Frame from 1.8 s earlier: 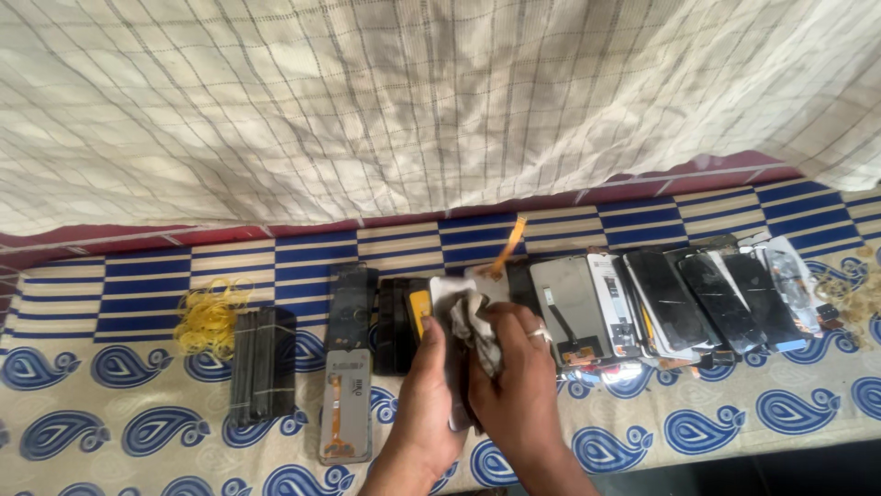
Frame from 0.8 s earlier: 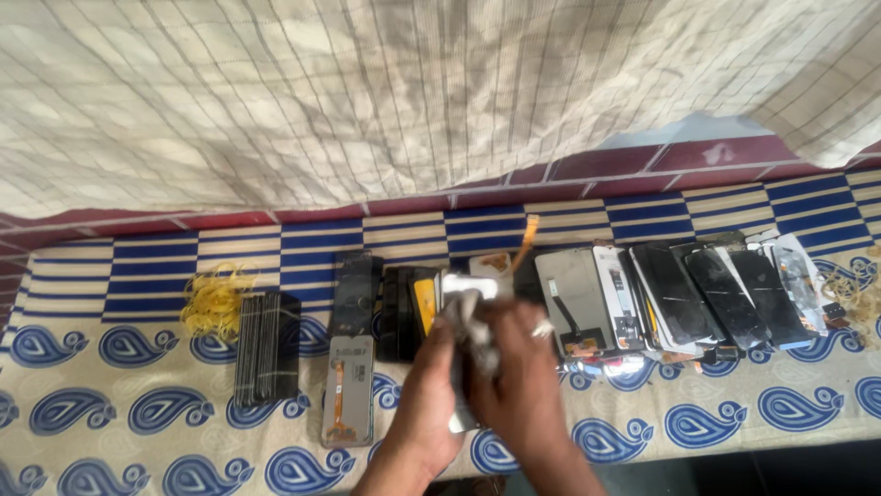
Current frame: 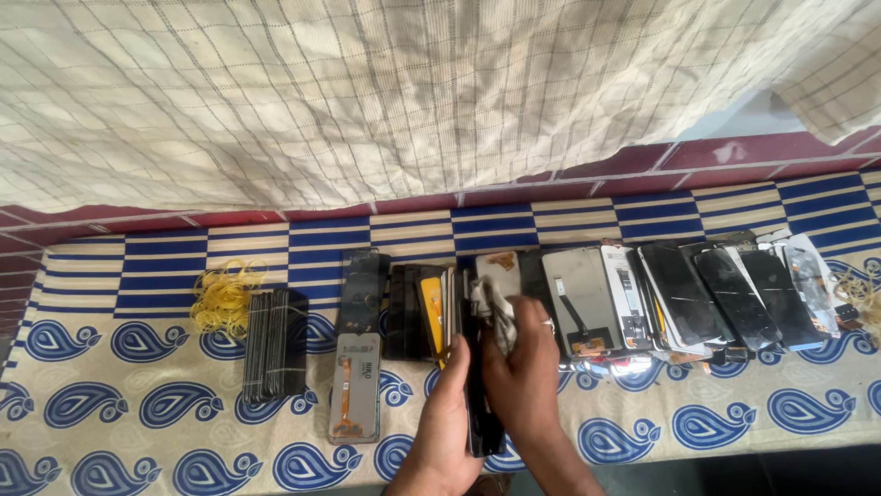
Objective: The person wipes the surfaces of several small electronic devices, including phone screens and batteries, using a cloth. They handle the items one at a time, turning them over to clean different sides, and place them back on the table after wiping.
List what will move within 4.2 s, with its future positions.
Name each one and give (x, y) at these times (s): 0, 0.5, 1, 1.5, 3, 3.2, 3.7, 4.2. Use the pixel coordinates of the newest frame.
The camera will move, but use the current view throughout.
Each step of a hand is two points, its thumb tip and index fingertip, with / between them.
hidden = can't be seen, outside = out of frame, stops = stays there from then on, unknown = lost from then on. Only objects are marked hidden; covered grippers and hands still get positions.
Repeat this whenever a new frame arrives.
stained white cloth: (494, 313) (487, 316) (462, 337) (461, 382) (519, 352) (509, 357) stops
phone screen with long orange ribbon cable: (479, 375) (474, 383) (462, 378) (462, 357) (388, 365) (358, 387) (351, 384) (353, 376)
left hand: (446, 344)/(493, 337) (448, 344)/(490, 340) (436, 343)/(485, 347) (422, 330)/(469, 349) (390, 368)/(368, 328) (353, 384)/(338, 344) (363, 391)/(326, 368) (381, 376)/(340, 332)
right hand: (491, 335)/(501, 308) (490, 338)/(494, 308) (473, 362)/(472, 320) (467, 404)/(464, 365) (516, 343)/(517, 323) (506, 344)/(505, 324) (504, 347)/(501, 329) (504, 347)/(502, 333)

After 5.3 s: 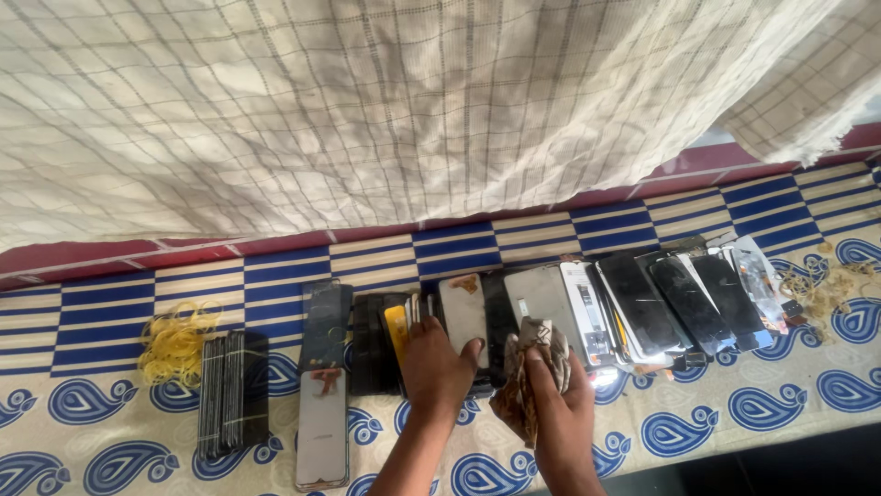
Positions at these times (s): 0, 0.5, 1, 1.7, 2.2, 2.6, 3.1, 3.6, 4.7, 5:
stained white cloth: (530, 369) (533, 373) (524, 373) (527, 374) (466, 387) (480, 339) (441, 384) (440, 398) (554, 348) (482, 373)
grey-backed phone screen with orange patch: (464, 320) (460, 322) (450, 333) (452, 332) (449, 396) (460, 409) (449, 408) (449, 384) (462, 407) (453, 410)
left hand: (477, 341)/(439, 327) (462, 336)/(441, 329) (434, 332)/(426, 321) (430, 331)/(425, 313) (439, 346)/(477, 357) (440, 369)/(473, 344) (426, 372)/(478, 359) (417, 364)/(469, 358) (464, 384)/(430, 341) (433, 370)/(447, 338)
right hand: (534, 356)/(527, 343) (534, 358)/(531, 342) (527, 359)/(526, 342) (530, 362)/(525, 346) (461, 402)/(466, 369) (486, 362)/(489, 330) (457, 394)/(458, 363) (456, 417)/(454, 377) (545, 353)/(545, 331) (497, 394)/(496, 364)

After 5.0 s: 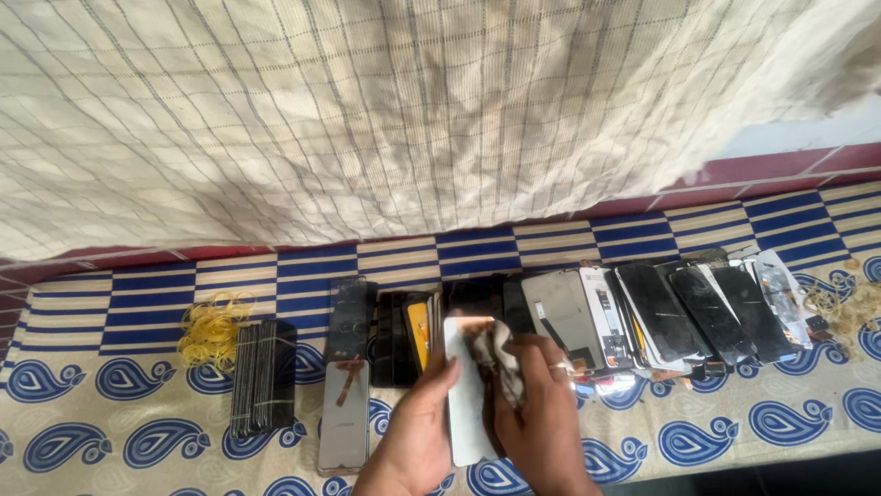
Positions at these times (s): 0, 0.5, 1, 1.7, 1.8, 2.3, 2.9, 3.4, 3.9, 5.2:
stained white cloth: (500, 361) (467, 377) (458, 405) (464, 363) (464, 395) (525, 377) (513, 380) (427, 338) (409, 334) (415, 348)
grey-backed phone screen with orange patch: (471, 390) (471, 380) (442, 365) (474, 372) (463, 362) (407, 368) (350, 333) (362, 331) (344, 323) (350, 404)
left hand: (453, 355)/(468, 326) (408, 347)/(479, 338) (396, 346)/(449, 326) (423, 345)/(481, 333) (417, 340)/(469, 329) (407, 355)/(393, 333) (345, 327)/(336, 300) (362, 328)/(346, 290) (340, 321)/(323, 280) (354, 402)/(332, 374)
right hand: (514, 382)/(514, 353) (472, 399)/(469, 360) (470, 422)/(463, 385) (480, 398)/(471, 355) (479, 421)/(464, 378) (516, 379)/(525, 360) (504, 388)/(509, 368) (418, 333)/(421, 334) (401, 327)/(403, 324) (407, 347)/(411, 343)

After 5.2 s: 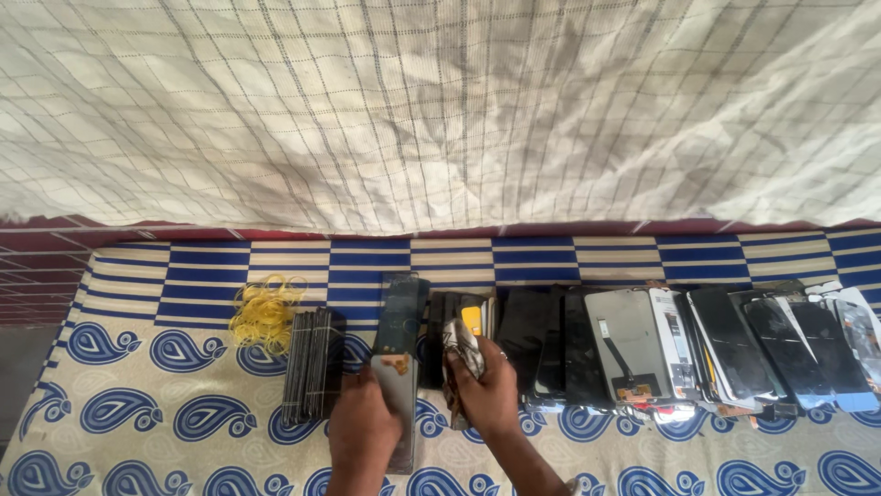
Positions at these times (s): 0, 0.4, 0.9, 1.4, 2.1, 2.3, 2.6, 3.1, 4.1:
stained white cloth: (461, 355) (464, 360) (474, 359) (580, 367) (576, 364) (536, 379) (493, 398) (525, 361) (530, 334)
grey-backed phone screen with orange patch: (395, 406) (393, 396) (402, 387) (398, 417) stops
black phone screen: (523, 339) (523, 339) (523, 339) (523, 339) (510, 348) (512, 352) (517, 359) (505, 388) (535, 410)
left hand: (394, 404)/(373, 372) (417, 408)/(387, 350) (421, 403)/(385, 344) (525, 367)/(490, 327) (511, 357)/(510, 323) (500, 338)/(519, 326) (454, 326)/(518, 317) (479, 354)/(498, 347) (494, 350)/(515, 343)
right hand: (454, 354)/(457, 350) (457, 357)/(461, 353) (467, 359)/(468, 349) (578, 359)/(575, 341) (570, 363)/(569, 342) (533, 393)/(534, 363) (503, 417)/(499, 381) (529, 399)/(534, 351) (537, 365)/(543, 325)

